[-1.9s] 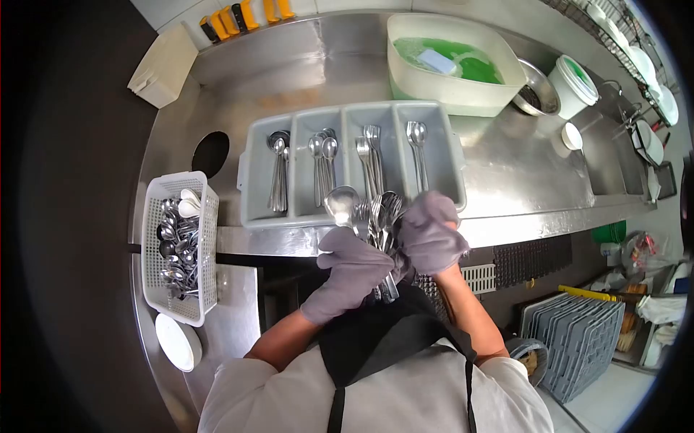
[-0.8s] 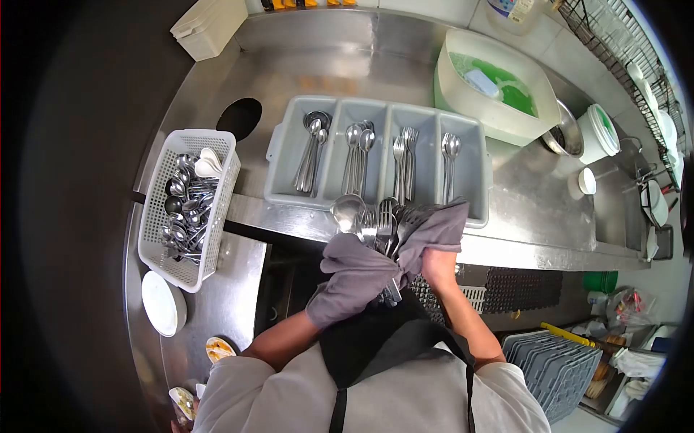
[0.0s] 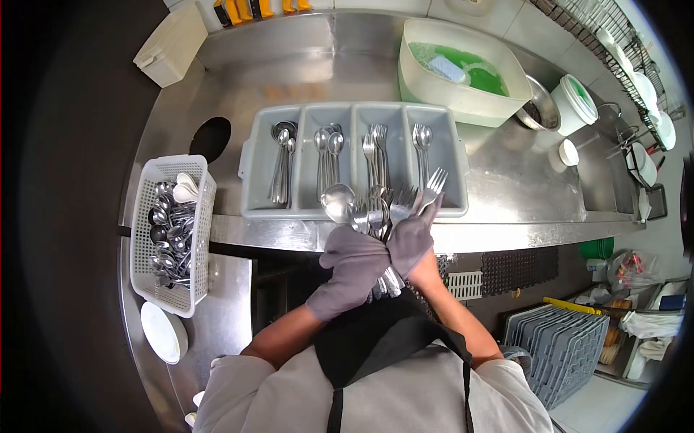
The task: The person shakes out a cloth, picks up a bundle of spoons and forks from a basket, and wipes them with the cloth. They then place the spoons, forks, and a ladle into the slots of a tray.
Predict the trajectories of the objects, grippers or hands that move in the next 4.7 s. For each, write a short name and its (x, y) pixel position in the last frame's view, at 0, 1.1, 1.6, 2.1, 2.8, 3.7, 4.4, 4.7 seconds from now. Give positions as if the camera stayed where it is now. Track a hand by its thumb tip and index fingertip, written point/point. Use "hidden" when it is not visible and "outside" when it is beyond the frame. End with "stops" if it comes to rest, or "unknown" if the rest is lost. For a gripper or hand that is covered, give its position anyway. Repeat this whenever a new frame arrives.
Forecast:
grey-purple cloth: (374, 260) (362, 258) (357, 266) (352, 265) (364, 263) (364, 263) (365, 263) (327, 273)
bundle of spoons and forks: (374, 227) (354, 229) (351, 233) (342, 239) (360, 237) (360, 233) (357, 240) (323, 238)
small steel ladle: (340, 206) (321, 212) (314, 217) (303, 227) (332, 220) (340, 208) (328, 216) (291, 223)
steel fork: hidden hidden (414, 190) (396, 183) (421, 175) hidden hidden hidden
steel spoon: hidden hidden hidden hidden hidden hidden (396, 239) (358, 191)
left hand: (383, 266)/(386, 266) (367, 270)/(370, 268) (356, 268)/(359, 265) (349, 276)/(356, 275) (366, 285)/(377, 282) (369, 282)/(367, 278) (369, 271)/(369, 276) (341, 268)/(345, 269)
right hand: (400, 234)/(404, 231) (415, 208)/(423, 197) (392, 226)/(396, 209) (371, 250)/(370, 243) (393, 232)/(394, 218) (391, 231)/(391, 217) (409, 208)/(410, 199) (348, 229)/(345, 229)

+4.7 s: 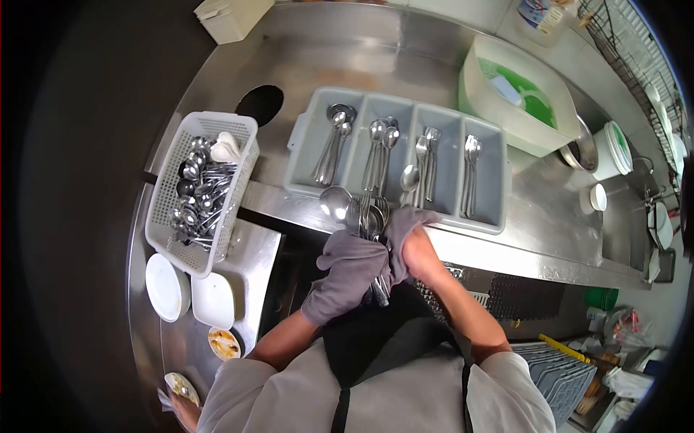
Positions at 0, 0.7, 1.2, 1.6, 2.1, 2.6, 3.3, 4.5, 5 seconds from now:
grey-purple cloth: (363, 263) (369, 258) (376, 259) (373, 260) (379, 258) (375, 262) (377, 272) (408, 260) (396, 261)
bundle of spoons and forks: (368, 227) (367, 228) (379, 224) (385, 229) (378, 230) (379, 235) (382, 234) (401, 227) (412, 224)
small steel ladle: (338, 206) (343, 206) (357, 199) (373, 205) (358, 202) (354, 210) (350, 213) (376, 201) (392, 198)
steel spoon: (408, 188) (386, 151) (386, 151) (386, 151) (386, 151) (386, 151) (386, 151) hidden hidden
steel fork: hidden (400, 245) (438, 189) (436, 156) hidden hidden hidden hidden hidden
steel fork: hidden hidden hidden hidden hidden (409, 242) (437, 192) (472, 170) hidden
left hand: (380, 260)/(383, 263) (381, 265)/(380, 270) (389, 262)/(392, 264) (390, 271)/(396, 267) (389, 265)/(397, 258) (387, 265)/(386, 243) (395, 275)/(391, 275) (409, 270)/(413, 271) (418, 277)/(418, 276)
right hand: (395, 223)/(390, 223) (418, 215)/(417, 210) (416, 221)/(408, 220) (410, 230)/(408, 226) (429, 222)/(429, 212) (430, 211)/(435, 204) (406, 246)/(410, 229) (449, 232)/(447, 228) (435, 238)/(431, 235)

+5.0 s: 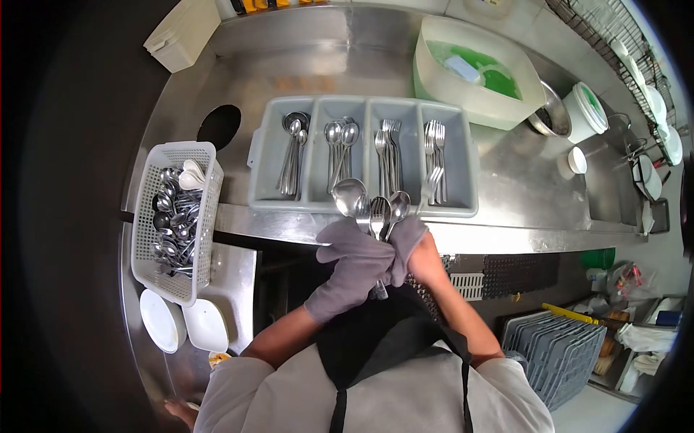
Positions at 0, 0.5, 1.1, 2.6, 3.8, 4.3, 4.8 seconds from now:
grey-purple cloth: (367, 262) (380, 260) (344, 266) (306, 269) (336, 259) stops
bundle of spoons and forks: (375, 222) (381, 227) (343, 226) (304, 231) (349, 220) (344, 222) (347, 229)
small steel ladle: (350, 199) (368, 202) (321, 207) (300, 210) (349, 200) (341, 202) (361, 210)
steel fork: (429, 189) (440, 156) hidden hidden hidden hidden hidden
steel spoon: hidden hidden (366, 182) (332, 156) hidden hidden hidden
steel fork: hidden hidden hidden hidden hidden (396, 183) (385, 170)
left hand: (390, 275)/(390, 274) (388, 283)/(394, 278) (361, 262)/(361, 263) (335, 278)/(329, 268) (363, 273)/(361, 268) (361, 264)/(357, 266) (355, 269)/(349, 269)
right hand: (403, 232)/(400, 230) (424, 215)/(424, 213) (362, 232)/(358, 231) (326, 234)/(323, 231) (368, 225)/(363, 221) (376, 217)/(368, 213) (367, 226)/(361, 219)

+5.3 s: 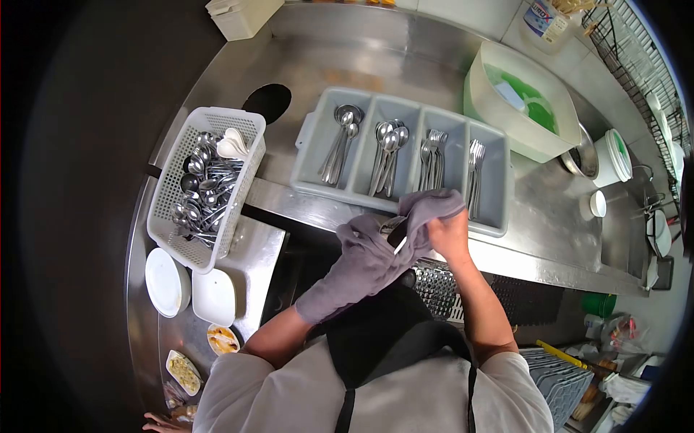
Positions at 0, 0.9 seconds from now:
grey-purple cloth: (377, 249) (389, 271)
small steel ladle: (414, 229) (478, 189)
left hand: (397, 256)/(389, 230) (371, 268)/(377, 254)
right hand: (427, 206)/(426, 201) (462, 220)/(451, 219)

